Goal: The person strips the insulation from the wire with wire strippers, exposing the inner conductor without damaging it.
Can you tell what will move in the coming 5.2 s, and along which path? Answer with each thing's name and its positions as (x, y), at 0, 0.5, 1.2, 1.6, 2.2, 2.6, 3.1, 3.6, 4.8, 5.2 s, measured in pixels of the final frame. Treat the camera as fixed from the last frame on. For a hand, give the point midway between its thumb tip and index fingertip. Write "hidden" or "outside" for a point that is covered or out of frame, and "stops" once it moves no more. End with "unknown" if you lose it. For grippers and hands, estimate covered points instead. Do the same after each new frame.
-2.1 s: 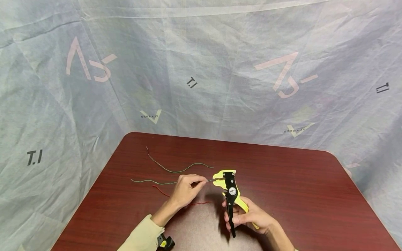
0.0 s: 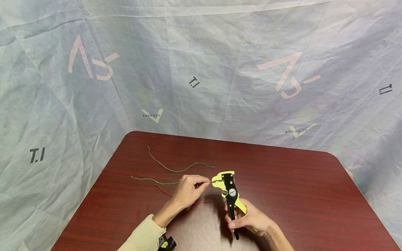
yellow and black wire stripper: (232, 195) (231, 196) (232, 196) (233, 194) (233, 195) (232, 197) (234, 196) (237, 194) (240, 192) (240, 192)
right hand: (229, 220) (226, 221) (226, 219) (229, 218) (228, 218) (227, 219) (228, 217) (230, 214) (234, 211) (234, 210)

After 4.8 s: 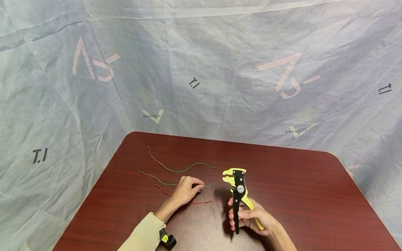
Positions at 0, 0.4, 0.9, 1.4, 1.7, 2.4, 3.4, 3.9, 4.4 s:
left hand: (205, 186) (204, 187) (204, 189) (204, 190) (204, 191) (205, 187) (193, 167) (189, 166) (188, 168)

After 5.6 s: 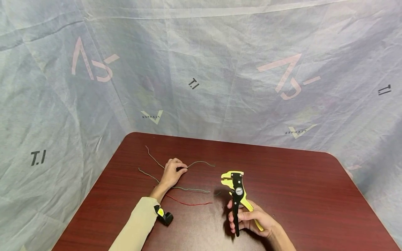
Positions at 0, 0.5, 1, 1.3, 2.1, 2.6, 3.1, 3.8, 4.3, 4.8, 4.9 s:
green wire: (175, 171) (175, 170) (176, 170) (175, 171) (171, 173) (170, 175) stops
left hand: (188, 169) (187, 168) (187, 167) (187, 164) (190, 162) (190, 162) (192, 165) (194, 167) (193, 167) (197, 168) (198, 169)

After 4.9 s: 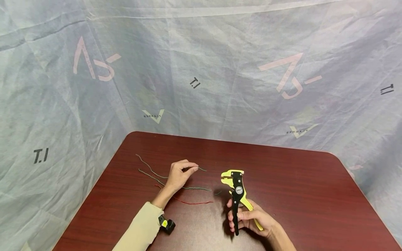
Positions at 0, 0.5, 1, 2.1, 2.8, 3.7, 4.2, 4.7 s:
green wire: (169, 176) (171, 178) (176, 183) (180, 193) (182, 196) (183, 197) (182, 196) (180, 193)
left hand: (199, 168) (203, 171) (208, 175) (214, 179) (217, 181) stops
right hand: (233, 211) (232, 211) (230, 212) (229, 214) (228, 215) stops

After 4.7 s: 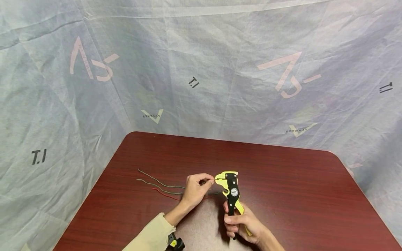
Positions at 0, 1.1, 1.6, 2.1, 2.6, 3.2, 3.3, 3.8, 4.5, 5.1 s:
yellow and black wire stripper: (234, 195) (235, 192) (234, 193) (234, 194) (235, 194) (236, 192) (236, 192) (240, 190) (255, 185) (258, 186)
green wire: (180, 193) (179, 191) (178, 190) (178, 189) (175, 185) (175, 180) (175, 179) (174, 180) (172, 181) (171, 182)
left hand: (215, 182) (214, 182) (214, 181) (213, 181) (210, 177) (208, 174) (208, 174) (207, 172) (205, 171) (204, 170)
right hand: (227, 218) (230, 215) (229, 215) (228, 214) (228, 213) (229, 210) (229, 210) (232, 207) (247, 200) (252, 201)

